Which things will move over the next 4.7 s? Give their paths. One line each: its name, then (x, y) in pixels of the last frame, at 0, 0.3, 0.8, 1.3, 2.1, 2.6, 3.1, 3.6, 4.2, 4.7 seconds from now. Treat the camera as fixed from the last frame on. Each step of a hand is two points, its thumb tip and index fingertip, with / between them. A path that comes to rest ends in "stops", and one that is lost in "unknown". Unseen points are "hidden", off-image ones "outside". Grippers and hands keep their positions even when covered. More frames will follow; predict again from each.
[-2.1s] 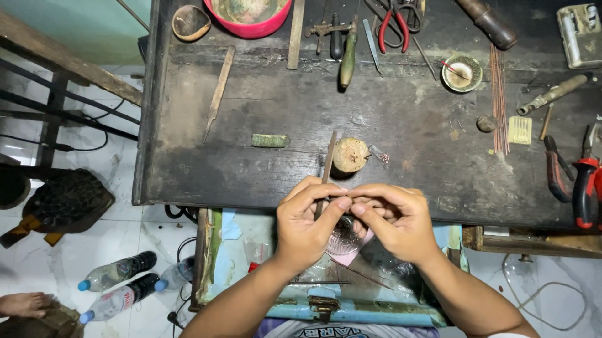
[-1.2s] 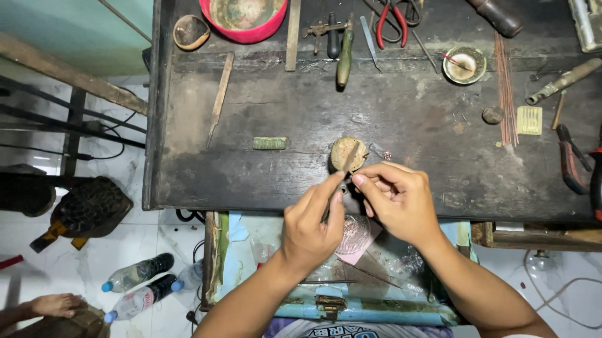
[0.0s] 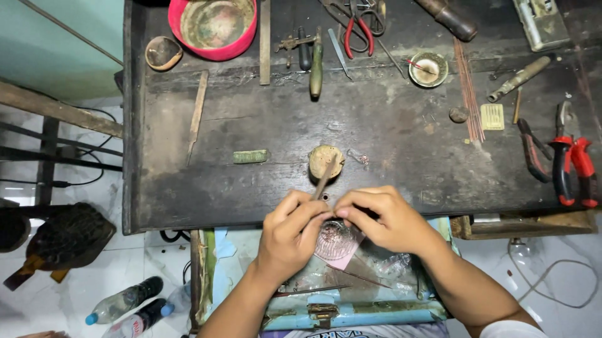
flat metal hand file: (319, 190) (332, 211) (310, 191) (308, 192) (306, 190) (304, 190) (300, 194) (306, 190) (308, 191) (309, 206)
small thin pin: (338, 215) (385, 162) (375, 164) (374, 161) (333, 208) (331, 207) (332, 207) (331, 206) (332, 208) (333, 180)
left hand: (327, 212)/(332, 208) (326, 229)/(337, 226) (313, 210)/(321, 199) (318, 210)/(322, 200) (323, 209)/(323, 204) (324, 209)/(322, 201) (319, 205)/(321, 201) (321, 204)/(326, 198) (322, 206)/(329, 201) (302, 216)/(309, 193)
right hand: (338, 206)/(336, 217) (385, 163)/(382, 163) (378, 166)/(373, 162) (377, 161)/(371, 160) (335, 210)/(332, 207) (336, 206)/(332, 206) (335, 207)/(333, 205) (335, 205)/(334, 205) (334, 207)/(331, 209) (335, 183)/(333, 178)

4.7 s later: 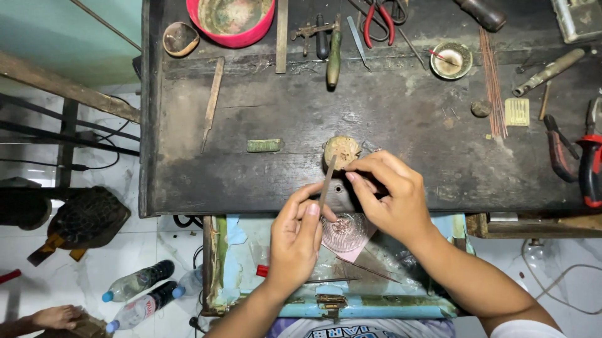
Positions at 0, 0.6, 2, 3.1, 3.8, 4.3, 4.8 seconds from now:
flat metal hand file: (323, 196) (327, 195) (332, 178) (329, 189) (328, 183) (317, 175) (322, 190)
small thin pin: (348, 171) (346, 171) (347, 172) (349, 172) (348, 172) (346, 180) (346, 211)
left hand: (315, 205)/(323, 183) (321, 207)/(328, 184) (325, 179)/(339, 161) (319, 198)/(332, 179) (318, 190)/(333, 172) (318, 182)/(323, 157) (341, 215)/(342, 211)
right hand: (351, 173)/(348, 168) (351, 173)/(345, 168) (352, 174)/(351, 172) (353, 173)/(354, 173) (353, 175)/(355, 176) (347, 179)/(347, 180) (344, 210)/(346, 213)

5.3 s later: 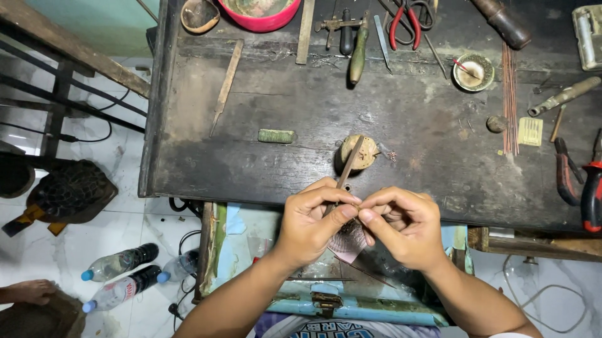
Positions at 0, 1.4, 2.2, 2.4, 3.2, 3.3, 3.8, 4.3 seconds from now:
flat metal hand file: (344, 176) (339, 174) (340, 188) (341, 196) (348, 179) (348, 183) (366, 207) (356, 196)
small thin pin: (362, 208) (362, 203) (367, 173) (366, 173) (369, 182) (366, 196) (425, 153) (409, 158)
left hand: (356, 205)/(357, 201) (358, 204)/(356, 194) (332, 198)/(342, 177) (334, 204)/(343, 182) (360, 193)/(364, 169) (364, 203)/(364, 195) (373, 229)/(375, 226) (364, 219)/(370, 213)
right hand: (362, 212)/(360, 212) (367, 202)/(358, 209) (369, 176)/(370, 177) (369, 175)/(369, 177) (371, 184)/(367, 184) (365, 197)/(362, 198) (424, 155)/(422, 147) (411, 161)/(404, 156)

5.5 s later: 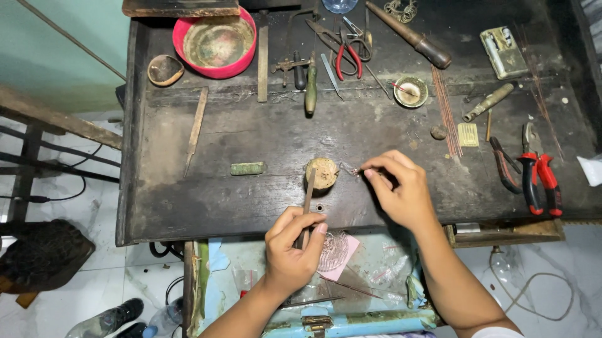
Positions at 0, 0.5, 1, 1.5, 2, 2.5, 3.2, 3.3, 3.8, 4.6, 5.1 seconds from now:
flat metal hand file: (307, 207) (296, 201) (299, 198) (299, 199) (313, 208) (316, 194) (311, 198) (312, 210) (306, 195) (302, 199) (299, 195)
small thin pin: (364, 170) (323, 215) (323, 215) (328, 199) (329, 190) (328, 189) (329, 190) (328, 191) (326, 194) (329, 216) (328, 209)
left hand: (323, 226)/(325, 219) (315, 218)/(317, 214) (313, 217)/(317, 214) (300, 212)/(304, 189) (306, 215)/(313, 200) (311, 206)/(317, 192) (302, 207)/(312, 192) (304, 220)/(315, 203) (307, 201)/(311, 178) (321, 219)/(320, 211) (317, 211)/(319, 204)
right hand: (368, 170)/(363, 170) (328, 214)/(323, 212) (323, 216)/(324, 213) (331, 201)/(329, 198) (332, 190)/(329, 187) (332, 189)/(328, 187) (328, 191)/(329, 188) (330, 192)/(330, 191) (329, 193)/(329, 192) (329, 218)/(328, 215) (328, 213)/(330, 209)

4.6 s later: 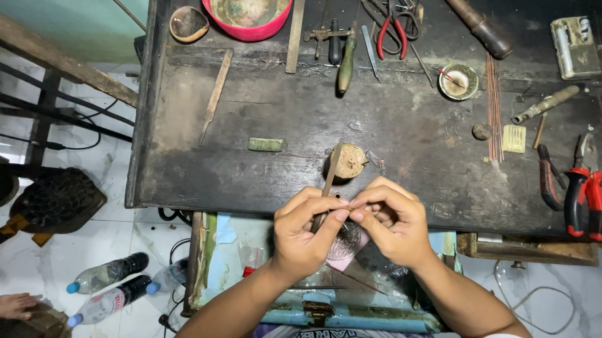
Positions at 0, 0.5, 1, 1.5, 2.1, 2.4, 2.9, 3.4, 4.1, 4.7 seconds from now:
flat metal hand file: (326, 187) (324, 182) (330, 197) (330, 209) (331, 209) (335, 202) (338, 197) (344, 186) (343, 181) (334, 203)
small thin pin: (353, 208) (353, 201) (354, 181) stops
left hand: (344, 211)/(345, 203) (340, 202)/(344, 195) (321, 206)/(330, 188) (321, 218)/(330, 198) (322, 219)/(332, 200) (326, 214)/(336, 194) (328, 209)/(342, 189) (331, 197)/(346, 180) (334, 179)/(350, 162) (324, 216)/(336, 197)
right hand: (352, 211)/(352, 208) (352, 205)/(354, 201) (355, 181)/(356, 178) (356, 183)/(354, 178) (357, 182)/(355, 178) (358, 182)/(355, 178) (359, 180)/(353, 179) (360, 180)/(354, 179) stops

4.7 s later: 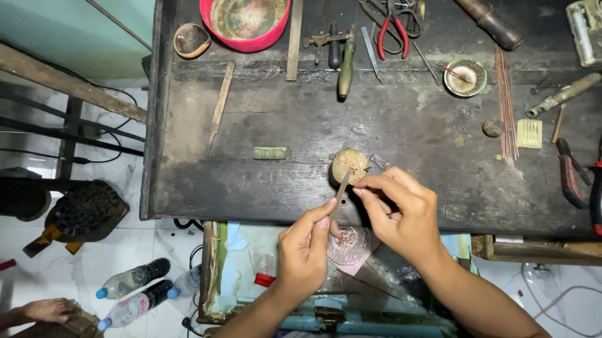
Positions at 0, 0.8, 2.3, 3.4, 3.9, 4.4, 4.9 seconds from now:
flat metal hand file: (334, 208) (334, 203) (338, 200) (332, 187) (323, 185) (333, 211) (336, 208)
small thin pin: (357, 187) (358, 186) (372, 223) (366, 230) (358, 212) (360, 188) (361, 187)
left hand: (325, 222)/(336, 203) (326, 212)/(336, 193) (363, 227)/(362, 217) (358, 217)/(355, 204) (350, 212)/(348, 202) (323, 221)/(334, 199) (328, 216)/(338, 195)
right hand: (360, 189)/(358, 185) (361, 186)/(356, 183) (368, 223)/(365, 220) (365, 221)/(361, 215) (358, 218)/(352, 209) (360, 191)/(362, 190) (361, 188)/(362, 192)

